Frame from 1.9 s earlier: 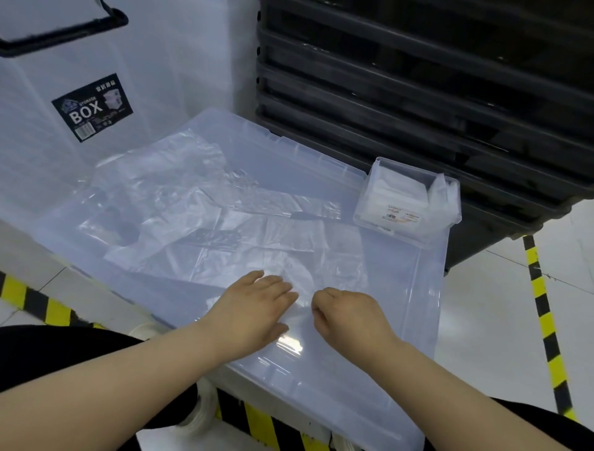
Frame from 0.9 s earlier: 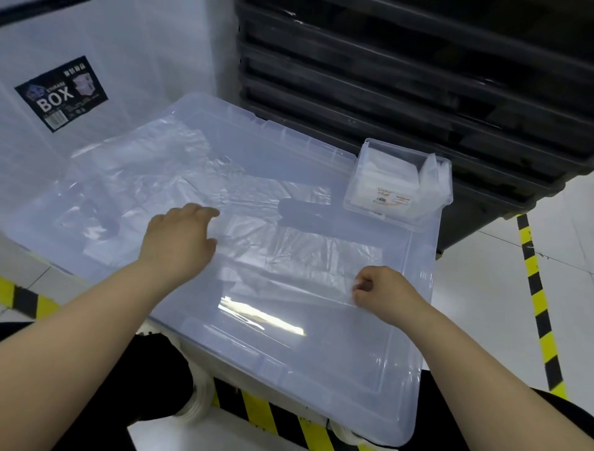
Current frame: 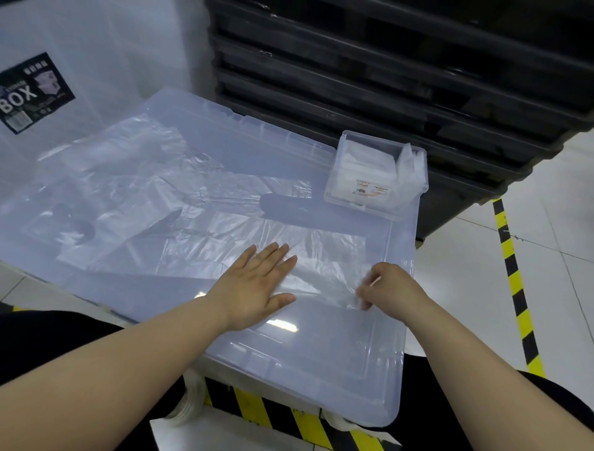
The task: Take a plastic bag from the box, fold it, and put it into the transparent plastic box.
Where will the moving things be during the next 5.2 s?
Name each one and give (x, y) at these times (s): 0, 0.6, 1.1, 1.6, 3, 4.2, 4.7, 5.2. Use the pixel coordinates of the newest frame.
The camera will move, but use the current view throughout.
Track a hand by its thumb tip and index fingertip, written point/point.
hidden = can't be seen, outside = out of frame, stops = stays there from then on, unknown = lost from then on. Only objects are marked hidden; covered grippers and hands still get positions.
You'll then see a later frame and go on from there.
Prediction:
clear plastic bag: (269, 254) (268, 251) (268, 253) (273, 254) (265, 259) (299, 265) (278, 240) (295, 273)
left hand: (288, 297)/(299, 244) (283, 306)/(293, 248) (258, 293)/(261, 280) (245, 254)/(268, 251) unknown
right hand: (359, 288)/(363, 286) (318, 314)/(324, 260) (358, 324)/(348, 282) (363, 271)/(345, 262) (317, 280)/(318, 233) (342, 270)/(347, 238) (345, 244)/(349, 203) (307, 292)/(290, 250)

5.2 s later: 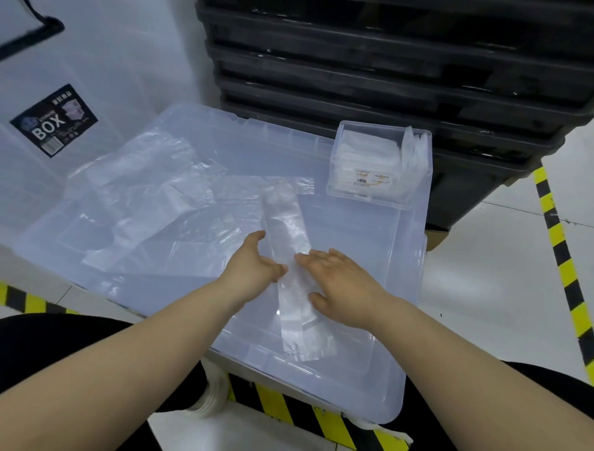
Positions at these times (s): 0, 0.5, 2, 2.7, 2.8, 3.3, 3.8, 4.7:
clear plastic bag: (294, 268) (294, 267) (278, 237) (277, 236) (277, 236) (275, 235) (279, 243) (287, 256)
left hand: (287, 262)/(267, 226) (282, 294)/(291, 268) (284, 288)/(286, 291) (277, 292)/(278, 285) (277, 293)/(277, 283) (267, 274)/(272, 260) (268, 251)/(275, 256) (279, 273)/(274, 263)
right hand: (305, 286)/(288, 245) (318, 275)/(294, 243) (287, 253)/(300, 266) (302, 303)/(293, 281) (300, 300)/(289, 285) (296, 266)/(287, 268) (290, 263)/(293, 266) (302, 248)/(304, 230)

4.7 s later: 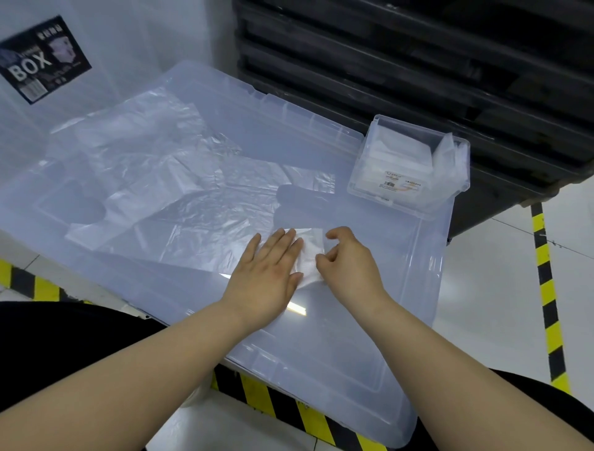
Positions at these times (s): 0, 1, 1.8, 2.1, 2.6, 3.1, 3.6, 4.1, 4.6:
clear plastic bag: (303, 256) (303, 269) (321, 255) (355, 213) (418, 115) (403, 149) (400, 148) (402, 161) (405, 151)
left hand: (295, 275)/(285, 261) (302, 247)/(296, 221) (313, 246)/(305, 245) (324, 196)/(325, 186) (372, 166)/(374, 139) (370, 169)/(375, 139) (374, 170)/(377, 140) (371, 169)/(378, 139) (307, 218)/(315, 195)
right hand: (320, 250)/(323, 230) (315, 270)/(316, 234) (319, 249)/(323, 247) (373, 220)/(378, 220) (441, 115)/(433, 113) (409, 146)/(413, 147) (405, 131)/(405, 103) (380, 162)/(377, 161) (336, 199)/(331, 190)

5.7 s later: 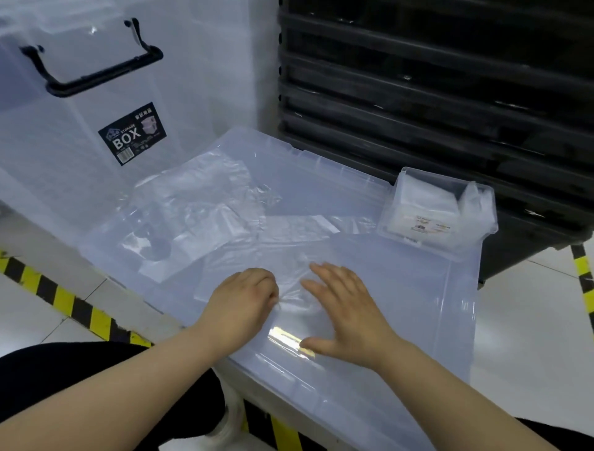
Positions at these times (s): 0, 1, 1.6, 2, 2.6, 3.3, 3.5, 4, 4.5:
clear plastic bag: (274, 265) (313, 307) (317, 292) (321, 276) (318, 273) (325, 264) (326, 268) (307, 292) (309, 295)
left hand: (273, 297)/(267, 307) (302, 348)/(303, 345) (256, 298)/(256, 311) (298, 297)/(296, 284) (334, 348)/(333, 284) (276, 273)/(297, 250) (280, 276)/(301, 262) (265, 287)/(248, 298) (325, 310)/(306, 279)
right hand: (297, 338)/(303, 282) (376, 378)/(378, 355) (353, 311)/(351, 316) (359, 296)/(355, 298) (377, 331)/(374, 295) (369, 303)/(349, 267) (370, 300)/(353, 288) (376, 297)/(370, 298) (365, 289)/(369, 293)

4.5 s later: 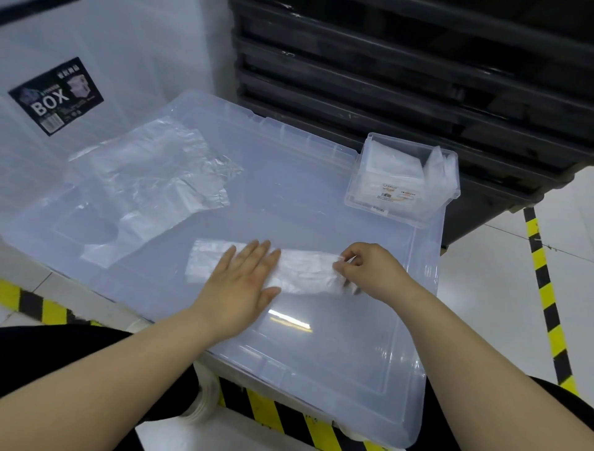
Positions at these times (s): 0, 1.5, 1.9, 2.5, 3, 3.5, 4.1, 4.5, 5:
clear plastic bag: (277, 270) (290, 268) (292, 264) (319, 274) (323, 277) (319, 277) (308, 270) (307, 265) (297, 261)
left hand: (290, 284)/(272, 254) (235, 264)/(223, 251) (252, 270)/(263, 251) (260, 251)/(283, 250) (314, 306)/(312, 308) (306, 306)/(305, 311) (279, 285)/(297, 271) (295, 286)/(305, 284) (277, 271)/(297, 255)
right hand: (331, 260)/(336, 264) (300, 290)/(329, 248) (335, 308)/(334, 300) (309, 312)/(299, 313) (348, 277)/(340, 268) (337, 283)/(327, 263) (332, 310)/(325, 306) (330, 276)/(320, 269) (308, 302)/(304, 261)

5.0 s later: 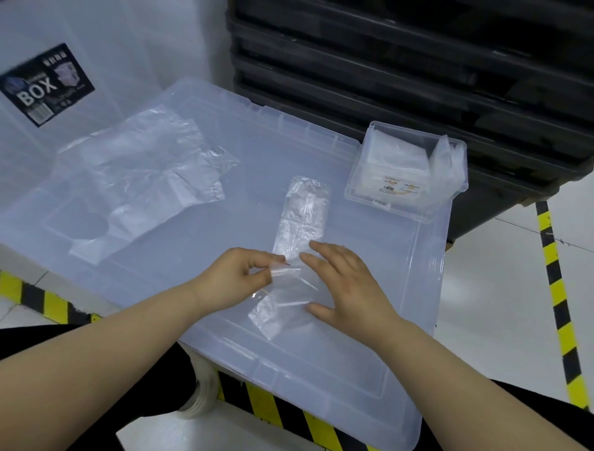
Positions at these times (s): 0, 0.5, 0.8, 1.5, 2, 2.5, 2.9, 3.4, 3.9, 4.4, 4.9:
clear plastic bag: (293, 258) (296, 267) (300, 232) (309, 229) (314, 227) (314, 227) (312, 228) (304, 230) (304, 233) (304, 231) (303, 224)
left hand: (273, 268)/(292, 251) (284, 291)/(291, 272) (288, 270)/(281, 268) (290, 255)/(297, 205) (292, 263)/(310, 204) (305, 250)/(293, 206) (289, 266)/(294, 235) (266, 242)/(276, 224) (289, 249)/(318, 212) (270, 265)/(293, 222) (281, 255)/(286, 254)
right hand: (304, 301)/(301, 257) (298, 291)/(292, 290) (309, 261)/(306, 272) (317, 221)/(319, 246) (342, 226)/(341, 225) (326, 283)/(321, 277) (326, 269)/(319, 264) (321, 264)/(311, 264) (320, 267)/(311, 269) (321, 265)/(311, 264) (310, 278)/(308, 251)

